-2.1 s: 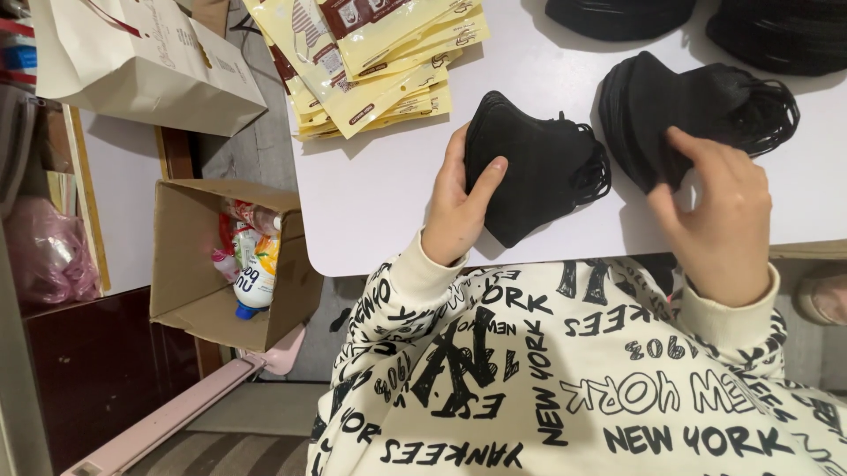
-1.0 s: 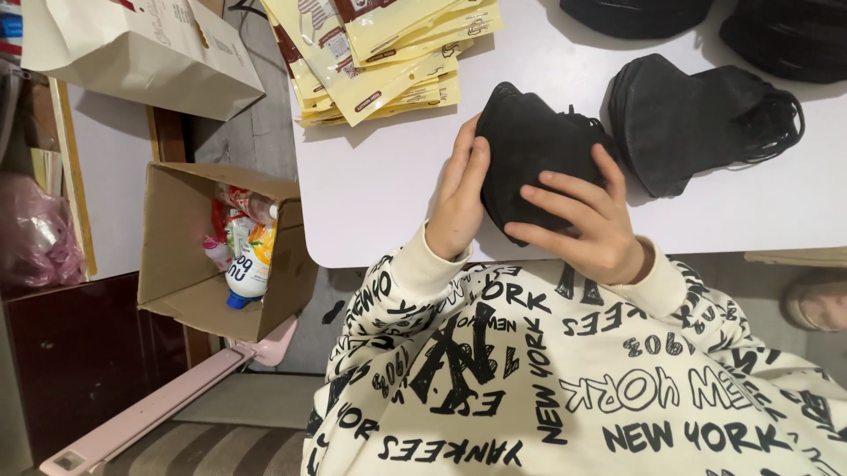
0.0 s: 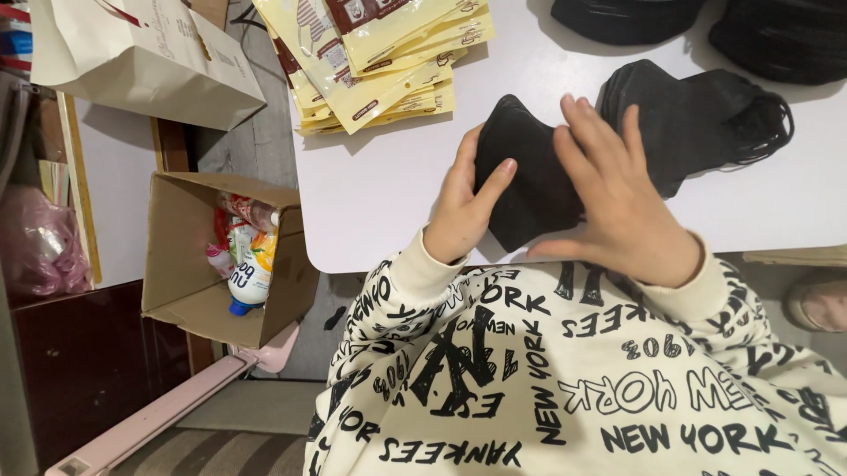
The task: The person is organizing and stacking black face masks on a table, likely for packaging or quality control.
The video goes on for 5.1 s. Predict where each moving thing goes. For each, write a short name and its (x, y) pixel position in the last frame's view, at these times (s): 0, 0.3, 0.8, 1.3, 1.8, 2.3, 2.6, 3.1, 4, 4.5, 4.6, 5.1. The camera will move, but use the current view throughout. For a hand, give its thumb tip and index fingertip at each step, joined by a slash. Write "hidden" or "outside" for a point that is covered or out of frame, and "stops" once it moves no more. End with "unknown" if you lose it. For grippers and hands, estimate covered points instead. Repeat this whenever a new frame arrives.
black face mask: (680, 124) (680, 124) (680, 124) (680, 124) (680, 124) (686, 119) (688, 119) (756, 118) (541, 168) (537, 162) (539, 164) hidden
left hand: (508, 161)/(500, 121) (515, 166)/(508, 124) (516, 169)/(506, 124) (502, 158)/(487, 116) (495, 153)/(482, 113) (498, 155)/(484, 114) (496, 155)/(484, 116) (497, 154)/(485, 115) (465, 148)/(480, 114) (464, 148)/(488, 116) (468, 148)/(493, 118) (489, 153)/(512, 124)
right hand: (520, 266)/(550, 139) (527, 248)/(535, 122) (536, 244)/(532, 123) (605, 249)/(640, 126) (638, 189)/(664, 150) (666, 171)/(667, 150) (675, 167)/(665, 153) (763, 154)/(747, 198) (504, 242)/(495, 240) (499, 249)/(492, 246) (503, 249)/(482, 245) (515, 248)/(490, 245)

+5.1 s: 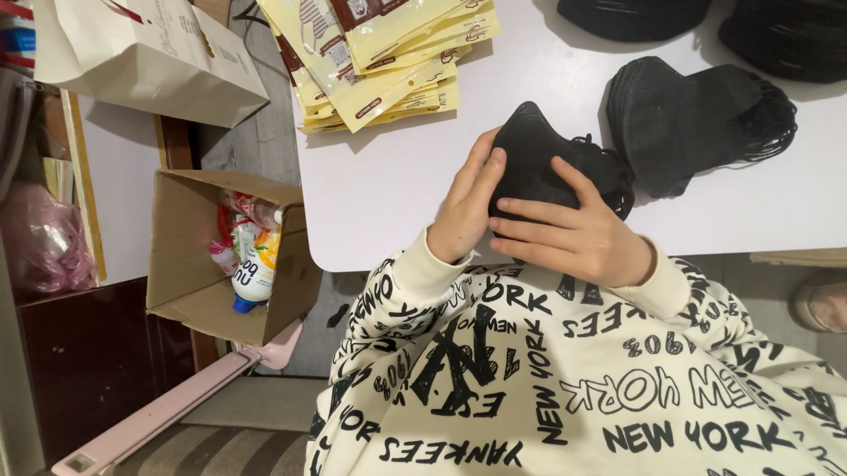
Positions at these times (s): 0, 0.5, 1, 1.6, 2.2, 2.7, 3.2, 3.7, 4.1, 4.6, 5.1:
stack of black face masks: (547, 169) (527, 161) (533, 167) (533, 167) (527, 164) (533, 165) (529, 173) (529, 175) (531, 164) stops
black face mask: (686, 123) (686, 123) (686, 123) (691, 116) (546, 165) (539, 165) hidden hidden hidden hidden hidden
left hand: (491, 149)/(515, 121) (483, 146)/(488, 111) (486, 148)/(487, 117) (488, 148)/(492, 117) (478, 149)/(490, 115) (461, 144)/(489, 114) (514, 160)/(506, 118) (515, 164)/(509, 124) (501, 154)/(489, 115) stops
right hand: (517, 247)/(492, 243) (560, 226)/(549, 216) (628, 185)/(669, 146) (679, 183)/(683, 134) (535, 229)/(511, 219) (533, 231)/(506, 222) (518, 232)/(548, 139) (520, 211)/(554, 123) (625, 189)/(698, 106) (674, 159)/(672, 138) (696, 144)/(691, 118)

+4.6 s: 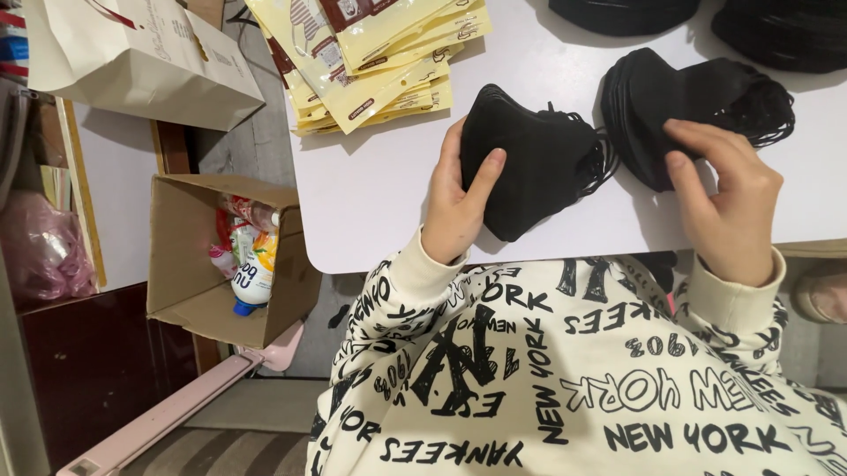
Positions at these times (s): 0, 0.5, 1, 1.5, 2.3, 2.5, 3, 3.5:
stack of black face masks: (527, 161) (529, 161) (520, 157) (531, 152) (564, 156) (571, 173) (578, 207) (600, 174)
black face mask: (684, 111) (690, 110) (545, 164) (534, 153) hidden hidden hidden hidden
left hand: (497, 151)/(484, 113) (497, 152)/(484, 114) (491, 154)/(481, 108) (488, 159)/(483, 110) (541, 181)/(551, 135) (524, 187)/(554, 145) (531, 213)/(546, 181) (430, 33)/outside
right hand: (672, 152)/(670, 131) (694, 137)/(689, 111) (531, 229)/(506, 207) (536, 230)/(503, 208) (575, 171)/(607, 117) (593, 176)/(622, 127) (583, 206)/(653, 124) (608, 177)/(614, 129)

